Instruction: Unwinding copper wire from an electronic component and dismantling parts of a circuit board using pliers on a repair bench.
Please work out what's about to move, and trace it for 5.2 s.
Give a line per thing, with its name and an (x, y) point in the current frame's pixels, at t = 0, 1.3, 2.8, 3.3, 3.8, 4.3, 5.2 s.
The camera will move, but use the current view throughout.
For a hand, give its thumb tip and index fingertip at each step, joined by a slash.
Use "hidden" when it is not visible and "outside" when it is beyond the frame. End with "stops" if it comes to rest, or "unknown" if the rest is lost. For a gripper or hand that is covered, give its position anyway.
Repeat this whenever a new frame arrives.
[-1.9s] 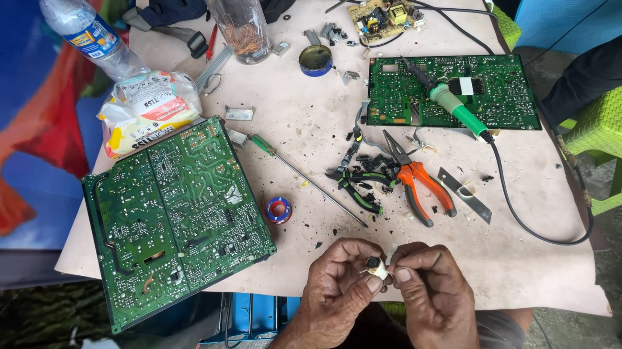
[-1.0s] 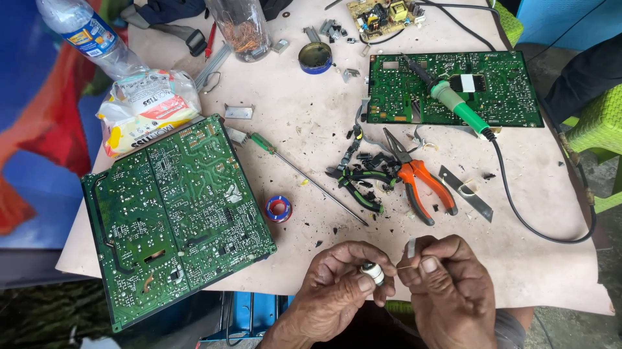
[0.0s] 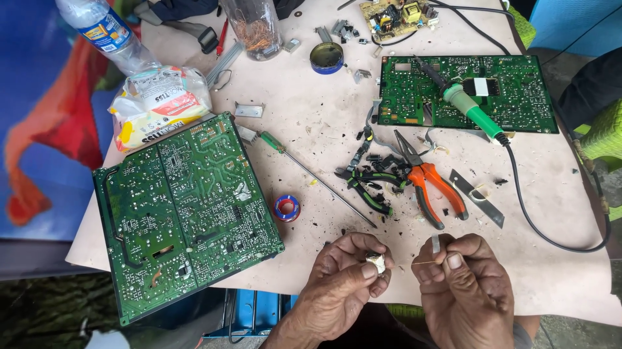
small white-taped coil component: (376, 264) (370, 258) (362, 248) (360, 249) (353, 242) (321, 244) (340, 231)
thin copper wire strand: (422, 263) (386, 261) (404, 251) (418, 247) hidden hidden (279, 91)
left hand: (373, 268)/(379, 251) (371, 260)/(377, 248) (361, 247)/(368, 236) (355, 243)/(367, 231) (343, 236)/(358, 227) (331, 249)/(344, 231) (347, 240)/(347, 214)
right hand: (448, 260)/(451, 254) (391, 266)/(383, 243) (429, 260)/(430, 253) (452, 249)/(451, 245) (462, 245)/(459, 242) (385, 162)/(382, 156) (388, 169)/(372, 149)

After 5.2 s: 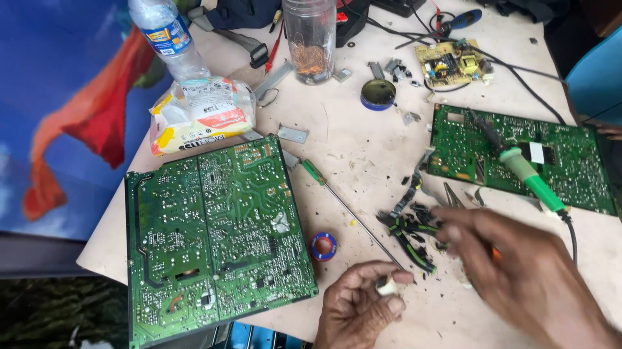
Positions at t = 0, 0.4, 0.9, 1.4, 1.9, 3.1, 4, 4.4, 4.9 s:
small white-taped coil component: (387, 286) (432, 293) (436, 312) (427, 312) (426, 314) (429, 318) (432, 331) (433, 341) (427, 346)
left hand: (397, 300)/(394, 267) (424, 302)/(425, 264) (432, 325)/(426, 284) (426, 328)/(427, 298) (423, 329)/(418, 300) (425, 336)/(424, 300) (432, 343)/(429, 317) outside/(432, 326) outside/(431, 333)
right hand: (453, 232)/(434, 205) (473, 331)/(461, 303) (457, 328)/(452, 313) (439, 317)/(426, 314) (452, 337)/(452, 318) (459, 344)/(452, 329) (447, 338)/(458, 326) (457, 341)/(459, 330) (490, 329)/(498, 326)

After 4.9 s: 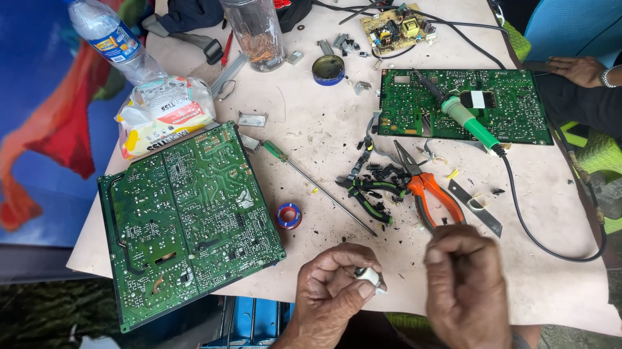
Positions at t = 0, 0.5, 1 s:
small white-taped coil component: (368, 277) (367, 257) (370, 258)
left hand: (373, 286)/(374, 267) (354, 263)/(363, 240) (359, 265)/(366, 247)
right hand: (430, 258)/(434, 253) (403, 270)/(392, 256) (384, 273)/(380, 252)

